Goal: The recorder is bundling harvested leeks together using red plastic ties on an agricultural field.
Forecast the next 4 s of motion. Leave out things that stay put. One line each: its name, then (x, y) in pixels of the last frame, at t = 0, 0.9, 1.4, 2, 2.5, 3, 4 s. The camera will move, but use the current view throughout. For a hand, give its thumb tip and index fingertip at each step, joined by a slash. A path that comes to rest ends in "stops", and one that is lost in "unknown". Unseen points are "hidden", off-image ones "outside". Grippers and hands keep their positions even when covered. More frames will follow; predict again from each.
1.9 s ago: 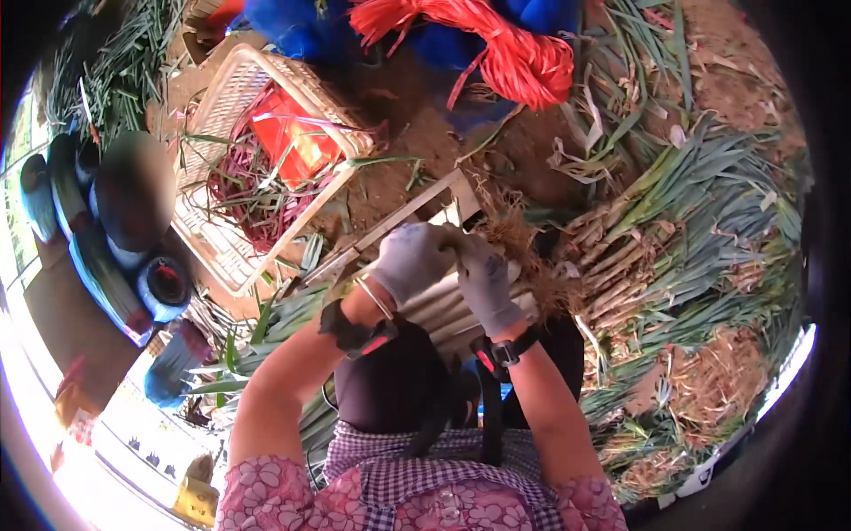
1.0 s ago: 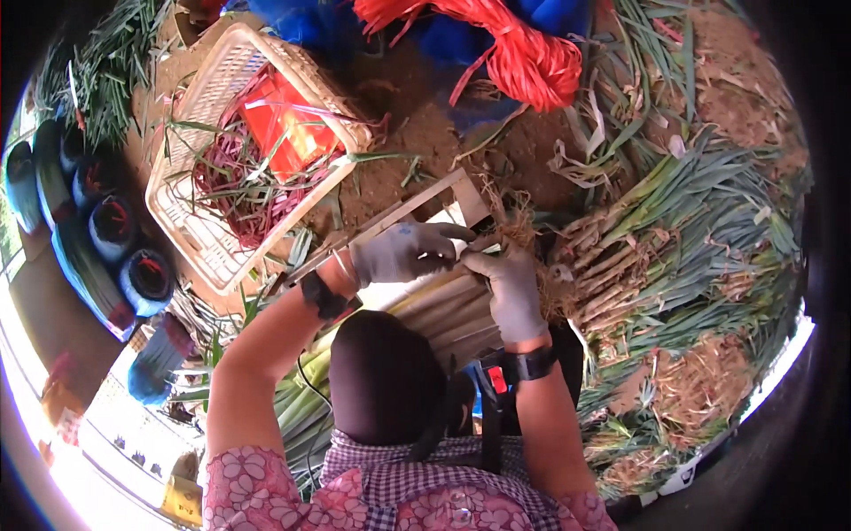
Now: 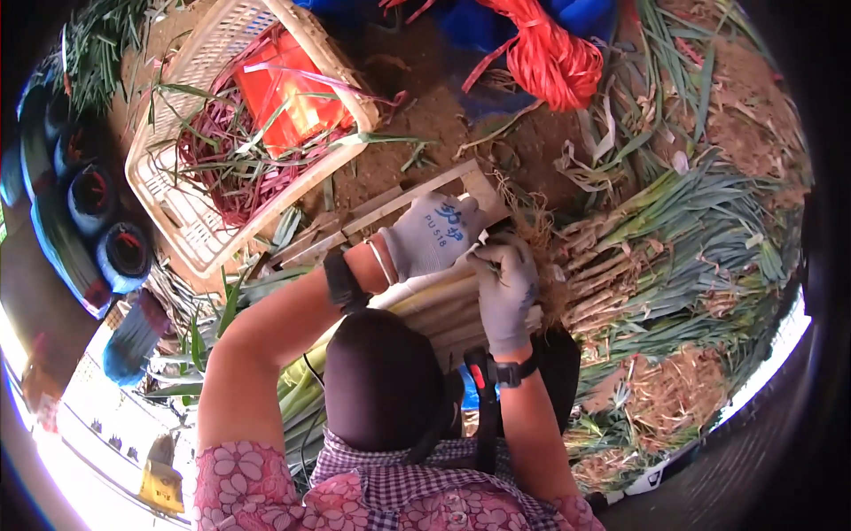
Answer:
left hand: (457, 238)/(458, 229) (458, 251)/(474, 233) (457, 239)/(449, 237) (451, 227)/(462, 223) (454, 230)/(452, 238) (447, 225)/(448, 219) (442, 205)/(447, 210)
right hand: (471, 257)/(479, 253) (472, 250)/(482, 251) (473, 238)/(473, 239) (483, 236)/(492, 236) (463, 244)/(472, 241) (483, 266)/(492, 255) (486, 239)/(475, 246)

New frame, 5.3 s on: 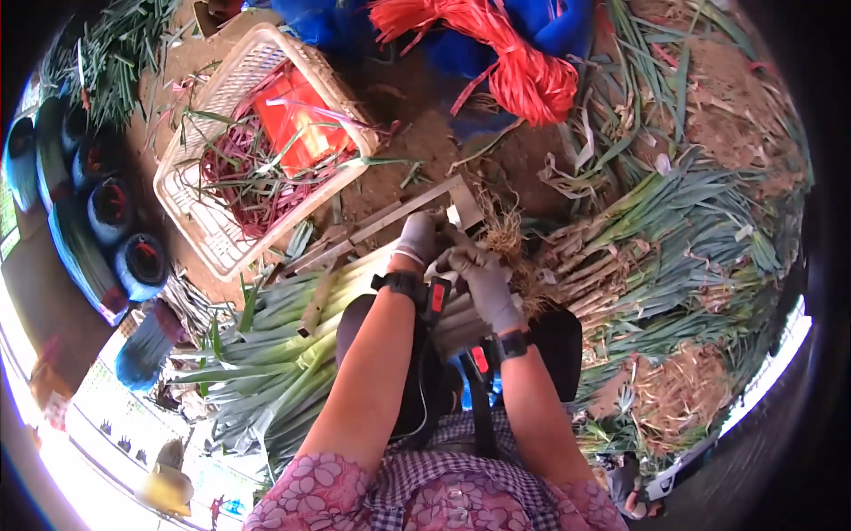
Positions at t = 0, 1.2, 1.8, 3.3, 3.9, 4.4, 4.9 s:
thin green tie strip: (443, 252) (445, 238) (412, 239) (459, 246) (471, 264) (463, 263) hidden
left hand: (438, 213)/(443, 219) (426, 209)/(430, 215) (389, 216)/(386, 215) (434, 227)/(434, 216) (427, 229)/(432, 232) (501, 297)/(493, 280) (515, 334)/(519, 317)
right hand: (448, 252)/(442, 256) (454, 229)/(444, 247) (429, 222)/(424, 246) (469, 242)/(462, 262) (486, 223)/(482, 251) (414, 219)/(415, 232) (407, 233)/(415, 244)

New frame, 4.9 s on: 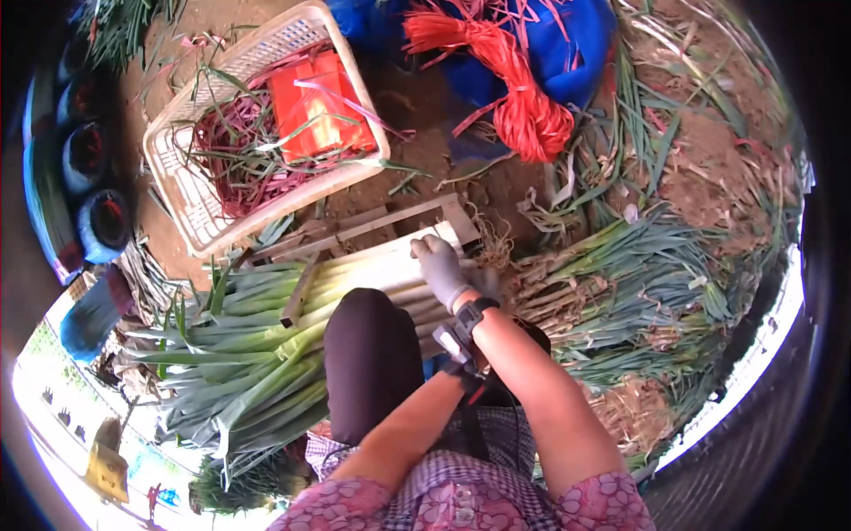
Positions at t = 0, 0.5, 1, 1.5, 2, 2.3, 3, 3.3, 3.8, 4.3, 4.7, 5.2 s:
thin green tie strip: hidden hidden hidden (458, 286) (457, 286) (451, 281) (439, 254) (445, 255) (445, 263) (458, 263) (456, 265) (454, 271)
left hand: (487, 346)/(492, 332) (459, 293)/(473, 281) (461, 275)/(464, 272) (439, 253)/(435, 255) (442, 254)/(437, 256) (439, 252)/(434, 253) (439, 245)/(436, 247) (435, 245)/(431, 250) (432, 259)/(447, 245) (441, 264)/(440, 256) stops
right hand: (405, 241)/(408, 252) (393, 270)/(396, 263) (391, 273)/(392, 270) (467, 288)/(465, 284) (450, 303)/(460, 298) (444, 301)/(455, 297) (431, 269)/(430, 264) (435, 269)/(434, 268) (433, 271)/(438, 267) (452, 268)/(460, 263) (447, 272)/(454, 262) (440, 276)/(442, 274)

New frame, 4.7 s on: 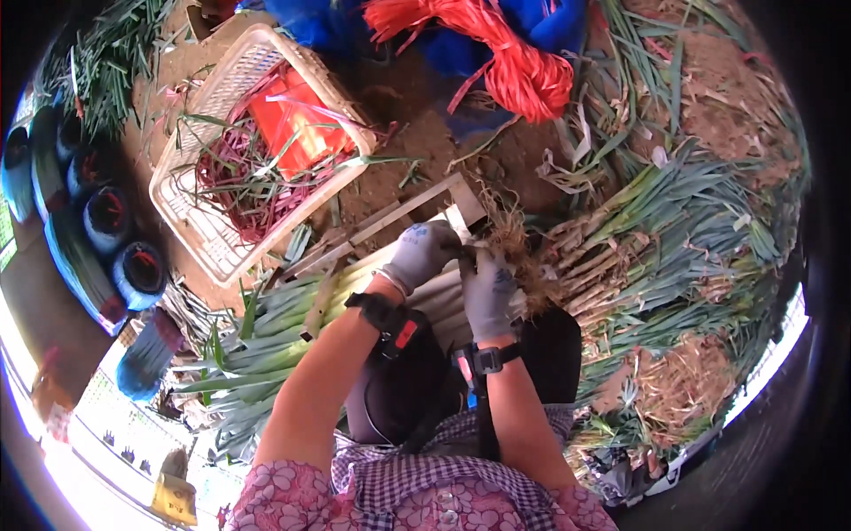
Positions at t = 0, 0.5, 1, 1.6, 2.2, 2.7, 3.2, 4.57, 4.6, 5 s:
long green tie strip: hidden hidden hidden hidden hidden hidden hidden (242, 186) (230, 199) (159, 230)
left hand: (453, 251)/(452, 244) (455, 250)/(449, 247) (449, 235)/(456, 241) (444, 219)/(441, 216) (311, 282)/(311, 287) (313, 287)/(318, 284) (321, 295)/(324, 292) (328, 296)/(331, 292) (328, 298)/(331, 294) (332, 292)/(335, 289)
right hand: (460, 259)/(466, 247) (453, 264)/(456, 261) (461, 274)/(470, 269) (458, 282)/(458, 265) (469, 284)/(458, 262) (406, 236)/(398, 216) (339, 164)/(348, 148) (265, 182)/(273, 173) (247, 191)/(256, 184) (183, 207)/(183, 196)

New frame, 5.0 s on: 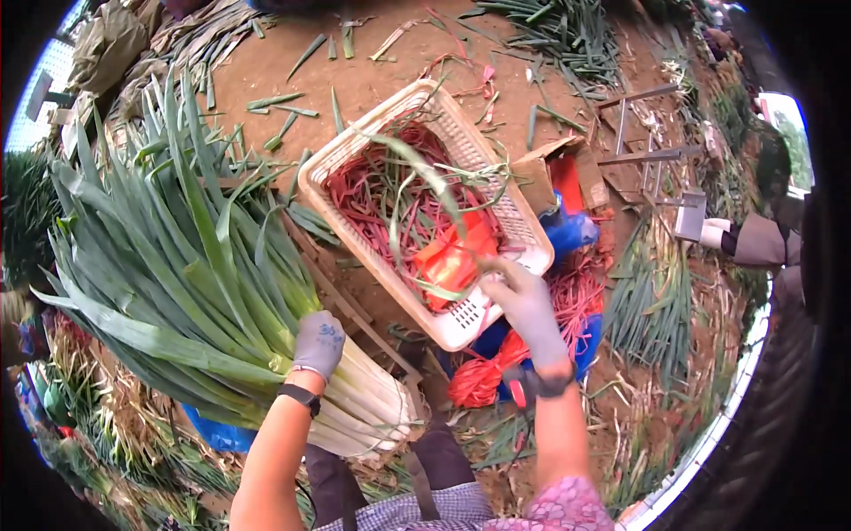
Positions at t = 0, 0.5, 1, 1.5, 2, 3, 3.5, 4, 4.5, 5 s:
bundle of leeks: (246, 319) (246, 319) (246, 319) (246, 319) (246, 319) (246, 319) (246, 319) (235, 306) (222, 296) (230, 270)
thin green tie strip: (400, 418) (400, 418) (400, 418) (400, 418) (400, 418) hidden hidden (375, 450) (350, 460) hidden
long green tie strip: (432, 179) (473, 184) hidden (426, 91) (438, 223) (348, 333) (365, 320) (329, 234) (234, 184) (217, 195)
left hand: (324, 333)/(324, 331) (329, 333)/(328, 331) (332, 326)/(331, 324) (328, 330)/(328, 329) (319, 333)/(320, 332) (315, 377)/(323, 364) (355, 412)/(357, 399) (146, 333)/(129, 331) (118, 314)/(118, 290) (167, 266)/(140, 269)
right hand: (481, 285)/(478, 264) (530, 190)/(528, 172) unknown

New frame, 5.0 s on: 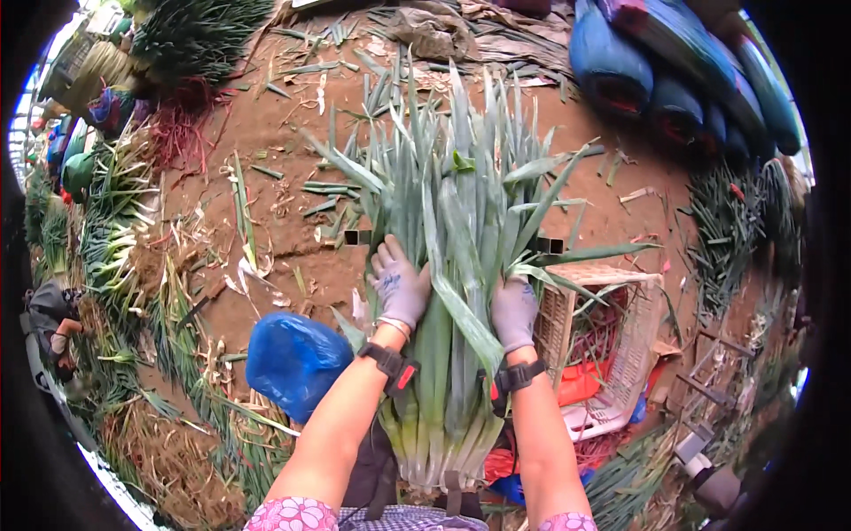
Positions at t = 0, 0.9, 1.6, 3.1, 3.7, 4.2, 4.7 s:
bundle of leeks: (449, 299) (444, 309) (449, 328) (458, 318) (448, 293) (451, 293) (462, 310)
long green tie strip: (543, 275) (558, 284) (559, 309) (588, 301) (523, 269) (515, 261) (570, 264)
left hand: (423, 265)/(380, 235) (487, 239)/(460, 196) (554, 275)/(594, 235) (386, 308)/(388, 251) (453, 267)/(386, 227) (451, 255)/(392, 223) (443, 263)/(363, 225)
right hand: (490, 269)/(498, 283) (494, 275)/(500, 285) (521, 301)/(524, 286) (552, 303)/(530, 294) (470, 269)/(503, 245) (474, 260)/(502, 245) (527, 272)/(536, 275)

